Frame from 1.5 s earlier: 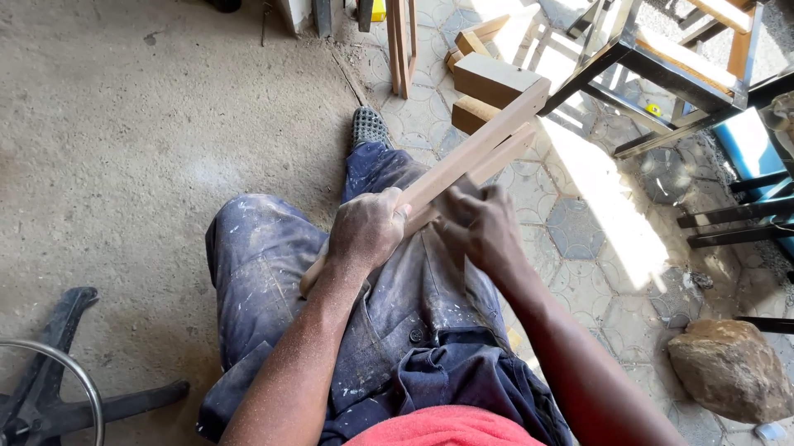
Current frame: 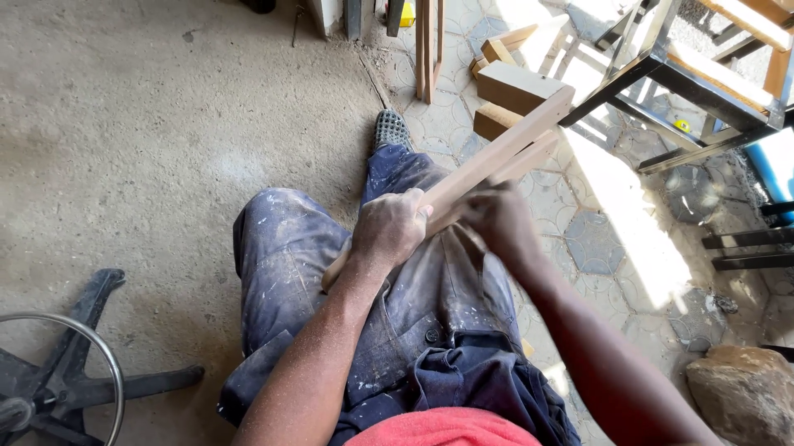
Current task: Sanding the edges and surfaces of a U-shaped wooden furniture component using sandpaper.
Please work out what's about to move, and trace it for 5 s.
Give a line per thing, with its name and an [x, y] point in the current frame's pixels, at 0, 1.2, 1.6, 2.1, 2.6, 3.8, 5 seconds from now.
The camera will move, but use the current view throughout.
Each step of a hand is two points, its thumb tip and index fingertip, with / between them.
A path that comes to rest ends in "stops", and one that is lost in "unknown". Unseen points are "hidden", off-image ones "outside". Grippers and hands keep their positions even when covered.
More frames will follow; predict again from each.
folded dark sandpaper: [469, 221] [468, 220] [444, 216] [442, 211] [447, 212] [464, 200] [564, 183]
left hand: [429, 214]/[414, 216] [425, 209]/[409, 208] [424, 208]/[410, 211] [421, 206]/[405, 208] [421, 204]/[404, 206] [420, 207]/[404, 208] [426, 182]/[424, 188]
right hand: [457, 213]/[460, 203] [455, 215]/[459, 205] [422, 231]/[428, 221] [428, 224]/[431, 209] [433, 221]/[432, 213] [459, 210]/[464, 211] [529, 190]/[561, 182]

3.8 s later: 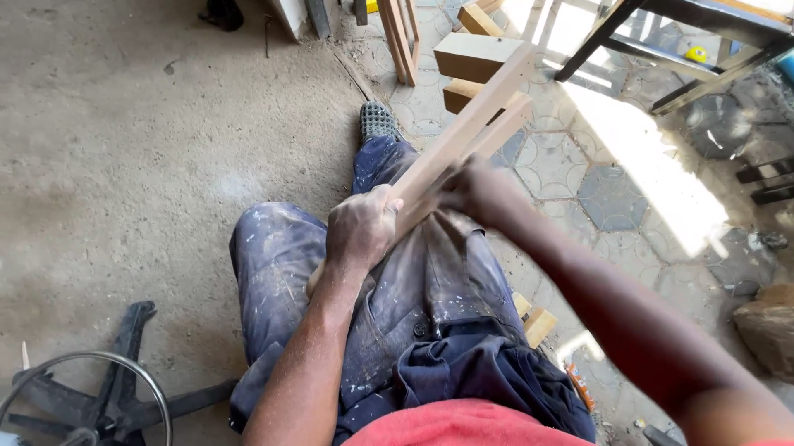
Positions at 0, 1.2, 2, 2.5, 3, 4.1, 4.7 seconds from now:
U-shaped wooden furniture component: [437, 167] [443, 165] [468, 167] [330, 170] [313, 158] [344, 204] [342, 212]
folded dark sandpaper: [447, 192] [542, 158] [550, 141] [542, 138] [480, 200] [458, 214] [459, 219]
left hand: [399, 207]/[385, 211] [400, 182]/[401, 187] [432, 152]/[431, 146] [296, 193]/[282, 170] [312, 198]/[295, 165] [360, 248]/[331, 223] [386, 253]/[354, 234]
right hand: [442, 203]/[449, 202] [500, 174]/[545, 156] [523, 178]/[530, 153] [489, 178]/[543, 112] [500, 209]/[497, 195] [463, 232]/[449, 192] [468, 233]/[451, 207]

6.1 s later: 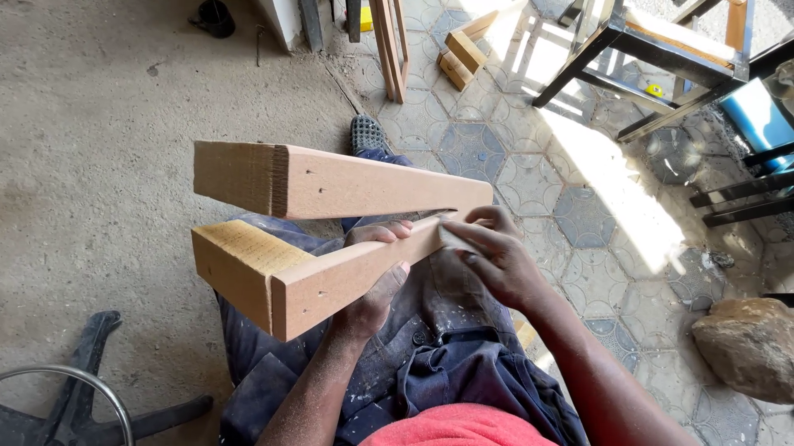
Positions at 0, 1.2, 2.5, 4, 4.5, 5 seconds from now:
U-shaped wooden furniture component: [354, 223] [362, 224] [349, 210] [362, 209] [361, 180] [371, 204]
folded dark sandpaper: [455, 239] [463, 226] [454, 222] [516, 205] [541, 180] [482, 208]
left hand: [411, 261]/[392, 244] [416, 262]/[404, 247] [409, 250]/[391, 232] [385, 252]/[359, 227] [297, 184]/[292, 169] [335, 190]/[334, 181]
right hand: [456, 252]/[444, 222] [490, 246]/[477, 226] [480, 242]/[460, 211] [522, 212]/[513, 216] [535, 193]/[538, 194] [497, 207]/[490, 212]

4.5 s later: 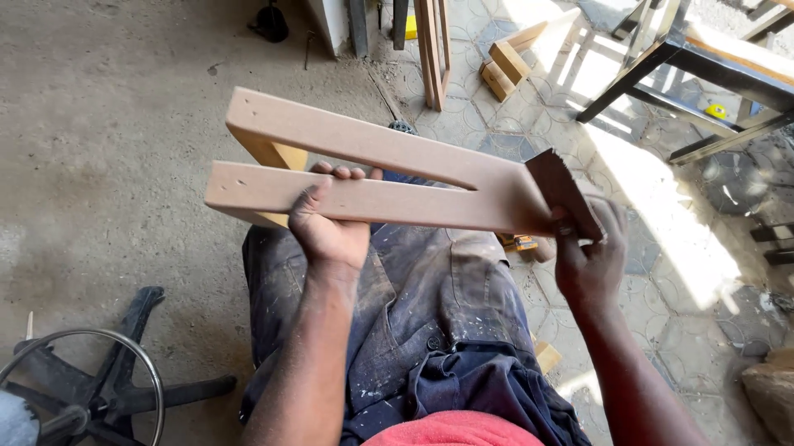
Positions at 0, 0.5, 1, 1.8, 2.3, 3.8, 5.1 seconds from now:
U-shaped wooden furniture component: [385, 183] [394, 208] [392, 217] [392, 241] [391, 246] [389, 248] [394, 243]
folded dark sandpaper: [564, 195] [502, 218] [451, 247] [483, 234] [430, 261] [517, 204] [572, 187]
left hand: [325, 183]/[321, 169] [361, 192]/[361, 183] [339, 80]/[359, 99] [423, 216]/[415, 210] [401, 229]/[387, 238] [389, 227]/[377, 234] [392, 244]/[380, 227]
right hand: [557, 207]/[561, 208] [517, 218]/[511, 223] [475, 261]/[464, 243] [506, 264]/[484, 223] [432, 283]/[394, 256] [533, 217]/[511, 191] [589, 210]/[572, 179]

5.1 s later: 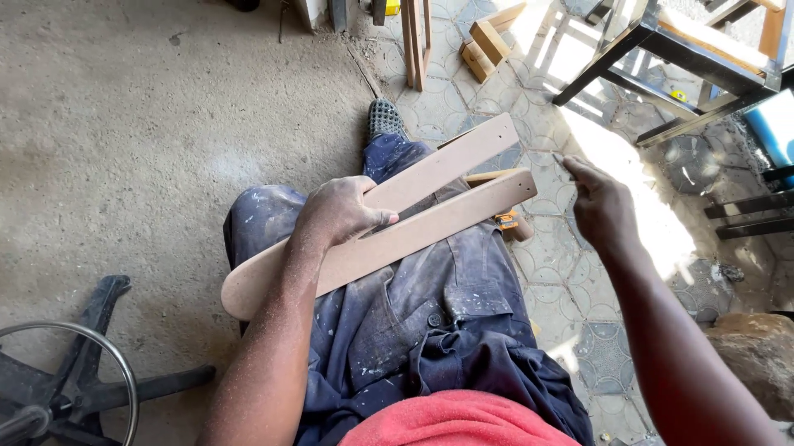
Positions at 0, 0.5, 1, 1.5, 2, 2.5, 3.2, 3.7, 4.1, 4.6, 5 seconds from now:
U-shaped wooden furniture component: [391, 221] [390, 213] [454, 155] [457, 163] [408, 188] [396, 197] [392, 187] [393, 186] [393, 183] [396, 185] [389, 184]
folded dark sandpaper: [563, 165] [478, 192] [487, 166] [505, 158] [476, 169] [505, 183] [434, 199] [441, 194] [395, 225] [397, 220] [452, 189]
left hand: [389, 221]/[375, 204] [403, 210]/[387, 192] [458, 129]/[438, 139] [376, 161]/[378, 175] [373, 187]/[355, 196] [346, 186]/[338, 197] [366, 154]/[341, 171] [366, 156]/[354, 171] [361, 151]/[348, 162] [364, 156]/[368, 153] [353, 150]/[367, 141]
right hand: [578, 187]/[563, 157] [501, 203]/[469, 176] [488, 134]/[496, 138] [502, 137]/[503, 145] [464, 153]/[475, 148] [512, 158]/[511, 160] [444, 218]/[423, 186] [447, 210]/[435, 178] [388, 263]/[375, 206] [385, 251]/[365, 217] [441, 207]/[443, 171]

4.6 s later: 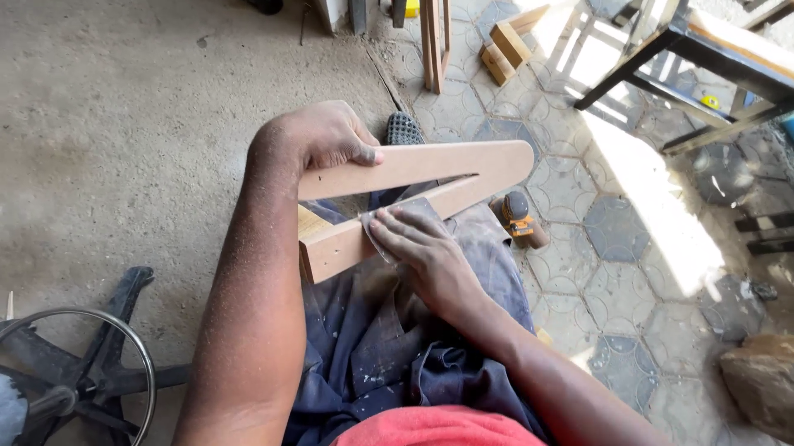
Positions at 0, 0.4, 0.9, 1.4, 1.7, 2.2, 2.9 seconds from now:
U-shaped wooden furniture component: [399, 192] [392, 192] [393, 188] [394, 192] [394, 186] [399, 187] [442, 153]
folded dark sandpaper: [399, 228] [456, 197] [399, 227] [415, 215] [421, 208] [476, 194] [546, 210]
left hand: [368, 164]/[372, 160] [356, 158]/[371, 149] [368, 151]/[372, 136] [373, 154]/[369, 143] [356, 152]/[367, 145] [357, 153]/[360, 152] [405, 144]/[383, 118]
right hand: [387, 258]/[367, 224] [444, 215]/[447, 179] [404, 245]/[384, 209] [416, 212]/[402, 201] [419, 198]/[404, 194] [470, 222]/[472, 192] [556, 198]/[554, 203]

